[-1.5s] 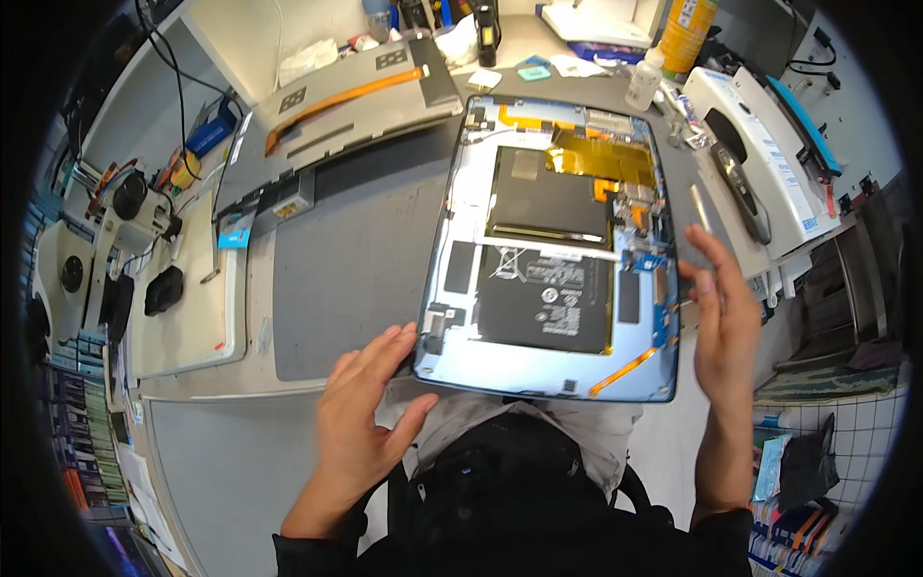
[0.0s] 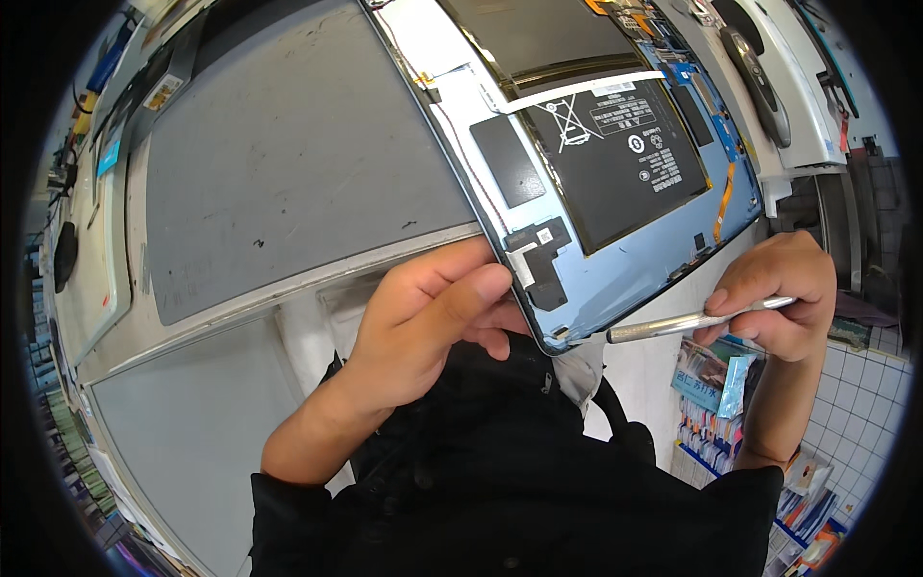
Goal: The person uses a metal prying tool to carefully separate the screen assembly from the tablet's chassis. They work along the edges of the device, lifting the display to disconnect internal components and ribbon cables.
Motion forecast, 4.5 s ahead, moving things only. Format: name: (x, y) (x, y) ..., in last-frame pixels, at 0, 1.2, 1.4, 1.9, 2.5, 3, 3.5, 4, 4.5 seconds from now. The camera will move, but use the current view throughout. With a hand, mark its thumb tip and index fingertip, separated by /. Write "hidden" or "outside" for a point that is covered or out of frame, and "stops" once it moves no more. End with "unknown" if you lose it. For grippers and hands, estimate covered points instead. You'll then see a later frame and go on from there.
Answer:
metal prying knife: (689, 322) (661, 352) (655, 363) (654, 381) (649, 388) (647, 395) (652, 388) (626, 455) (639, 429)
left hand: (485, 266)/(536, 257) (487, 269)/(538, 266) (486, 271)/(536, 264) (490, 273)/(540, 257) (490, 274)/(540, 256) (492, 276)/(540, 261) (500, 274)/(544, 270) (519, 467)/(524, 426) (425, 343)/(437, 351)
right hand: (724, 330)/(709, 303) (702, 374)/(696, 341) (679, 391)/(685, 357) (682, 412)/(691, 381) (670, 419)/(685, 391) (672, 429)/(687, 404) (671, 423)/(684, 391) (651, 471)/(649, 456) (660, 461)/(661, 445)

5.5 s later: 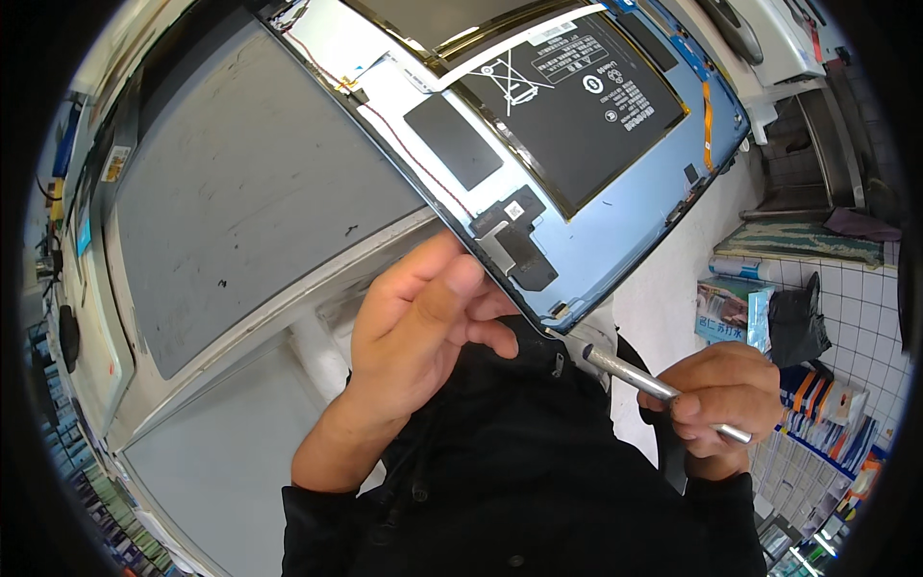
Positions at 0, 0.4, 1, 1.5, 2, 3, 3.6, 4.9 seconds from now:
metal prying knife: (649, 384) (629, 396) (621, 407) (612, 404) (606, 392) (587, 366) (574, 346) (664, 365)
left hand: (438, 273)/(504, 223) (433, 273)/(507, 230) (433, 268)/(508, 231) (430, 261)/(501, 230) (432, 271)/(507, 240) (444, 278)/(512, 253) (447, 288)/(515, 277) (458, 355)/(476, 323)
right hand: (653, 433)/(661, 408) (643, 444)/(652, 413) (609, 463)/(628, 434) (599, 454)/(620, 427) (592, 446)/(613, 417) (581, 427)/(594, 394) (591, 396)/(594, 366) (659, 431)/(680, 399)

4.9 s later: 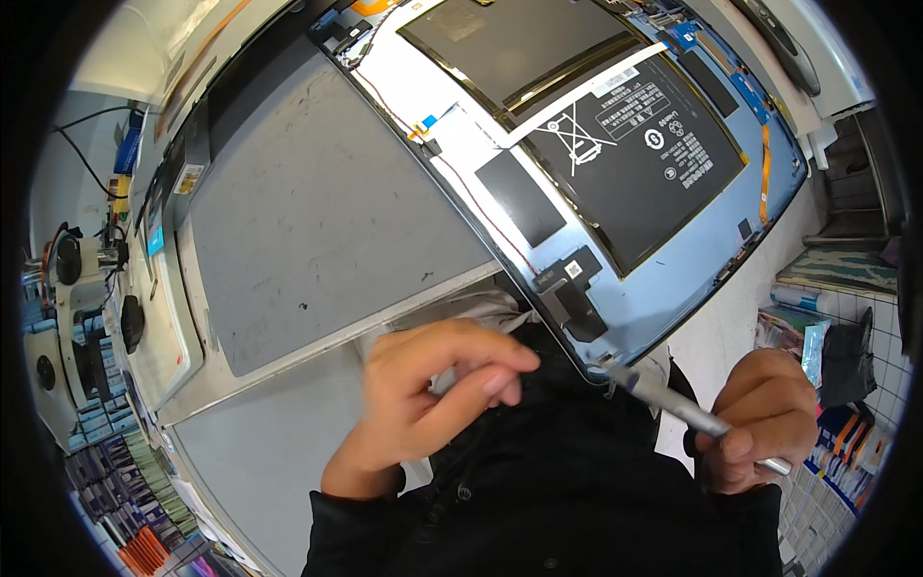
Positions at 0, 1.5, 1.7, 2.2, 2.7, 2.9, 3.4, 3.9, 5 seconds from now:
opened blue tablet chassis: (580, 79) (684, 192) (622, 202) (464, 188) (447, 121) stops
metal prying knife: (691, 414) (824, 271) (812, 236) (812, 230) (896, 268) (815, 362) (789, 416) (756, 368) (780, 239)
left hand: (511, 384)/(529, 358) (639, 367)/(666, 343) (636, 399)/(667, 361) (560, 356)/(587, 303) (569, 379)/(583, 356) (618, 438)/(612, 386) (627, 430)/(628, 407) (636, 409)/(631, 402) (611, 293)/(626, 262)
right hand: (678, 473)/(697, 448) (813, 283)/(788, 276) (805, 249)/(779, 256) (801, 169)/(783, 203) unknown

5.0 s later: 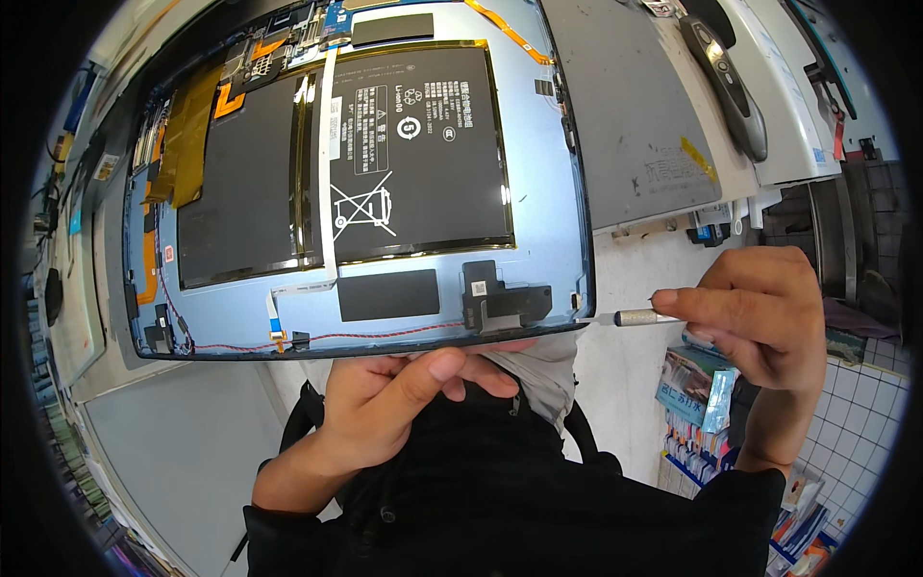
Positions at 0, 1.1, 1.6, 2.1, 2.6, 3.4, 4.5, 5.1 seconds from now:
metal prying knife: (669, 314) (665, 318) (662, 317) (689, 269) (657, 265) (561, 219) (553, 218) (565, 215)
left hand: (444, 354)/(484, 314) (446, 350)/(489, 312) (445, 349)/(489, 312) (545, 382)/(551, 375) (527, 346)/(550, 344) (488, 342)/(514, 345) (495, 361)/(514, 357) (471, 351)/(478, 362)
right hand: (686, 332)/(665, 297) (686, 331)/(659, 299) (683, 332)/(657, 298) (633, 315)/(649, 266) (590, 323)/(615, 279) (564, 265)/(582, 212) (564, 265)/(582, 217) (568, 262)/(587, 210)

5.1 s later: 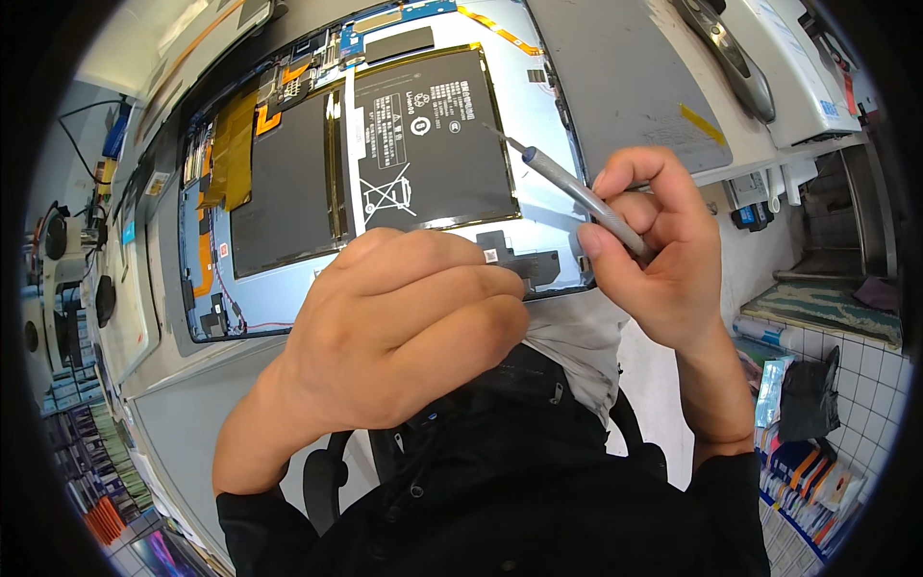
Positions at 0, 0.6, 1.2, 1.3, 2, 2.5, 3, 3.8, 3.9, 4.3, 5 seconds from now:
opened blue tablet chassis: (332, 156) (335, 162) (337, 162) (338, 161) (341, 158) (350, 152) (357, 152) (366, 150) (365, 153) (362, 156) (354, 162)
metal prying knife: (577, 192) (583, 190) (586, 190) (588, 190) (592, 183) (603, 179) (607, 175) (617, 176) (615, 176) (622, 175) (654, 281)
left hand: (493, 321)/(491, 324) (503, 322)/(514, 317) (498, 340)/(508, 316) (493, 341)/(503, 317) (448, 342)/(455, 331) (405, 341)/(405, 326) (372, 346)/(367, 329) (321, 339)/(319, 333) (321, 339)/(319, 332) (274, 378)/(232, 391) (318, 411)/(321, 394)
right hand: (585, 237)/(596, 185) (588, 235)/(596, 182) (587, 234)/(601, 183) (588, 234)/(601, 184) (588, 229)/(601, 179) (593, 223)/(608, 177) (600, 222)/(613, 173) (608, 217)/(619, 173) (609, 217)/(620, 173) (618, 217)/(628, 160) (671, 292)/(674, 258)

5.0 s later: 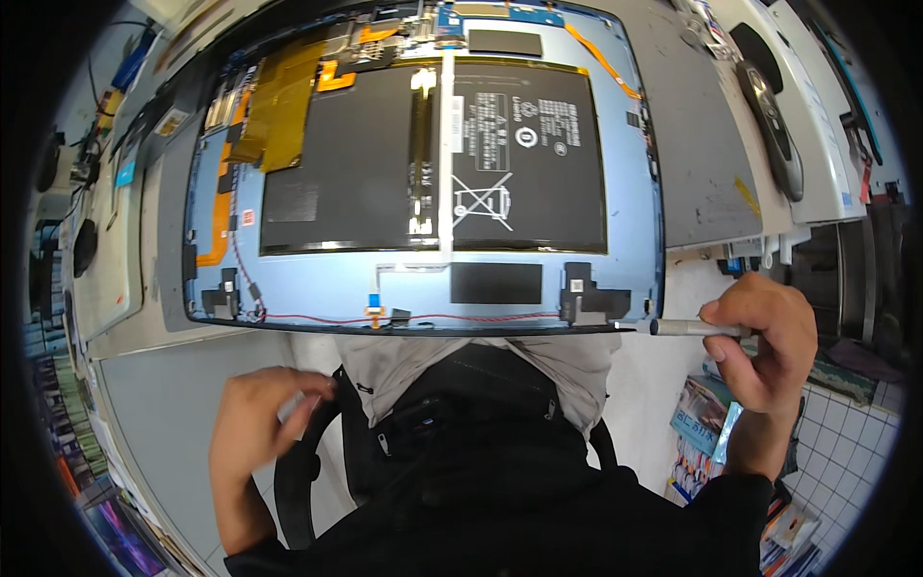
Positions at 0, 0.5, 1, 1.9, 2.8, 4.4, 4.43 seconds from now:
opened blue tablet chassis: (421, 149) (415, 149) (404, 146) (403, 147) (406, 144) (441, 144) (441, 143)
metal prying knife: (692, 327) (725, 325) (733, 306) (730, 263) (729, 262) (696, 262) (696, 262)
left hand: (313, 406)/(321, 389) (550, 351)/(573, 340) (587, 339)/(631, 328) (585, 347)/(622, 341) (529, 342)/(540, 348) (419, 340)/(393, 333) (416, 341)/(388, 333)
right hand: (703, 339)/(715, 312) (723, 342)/(736, 314) (732, 322)/(745, 293) (721, 297)/(735, 261) (719, 297)/(732, 262) (633, 320)/(689, 238) (634, 320)/(690, 238)

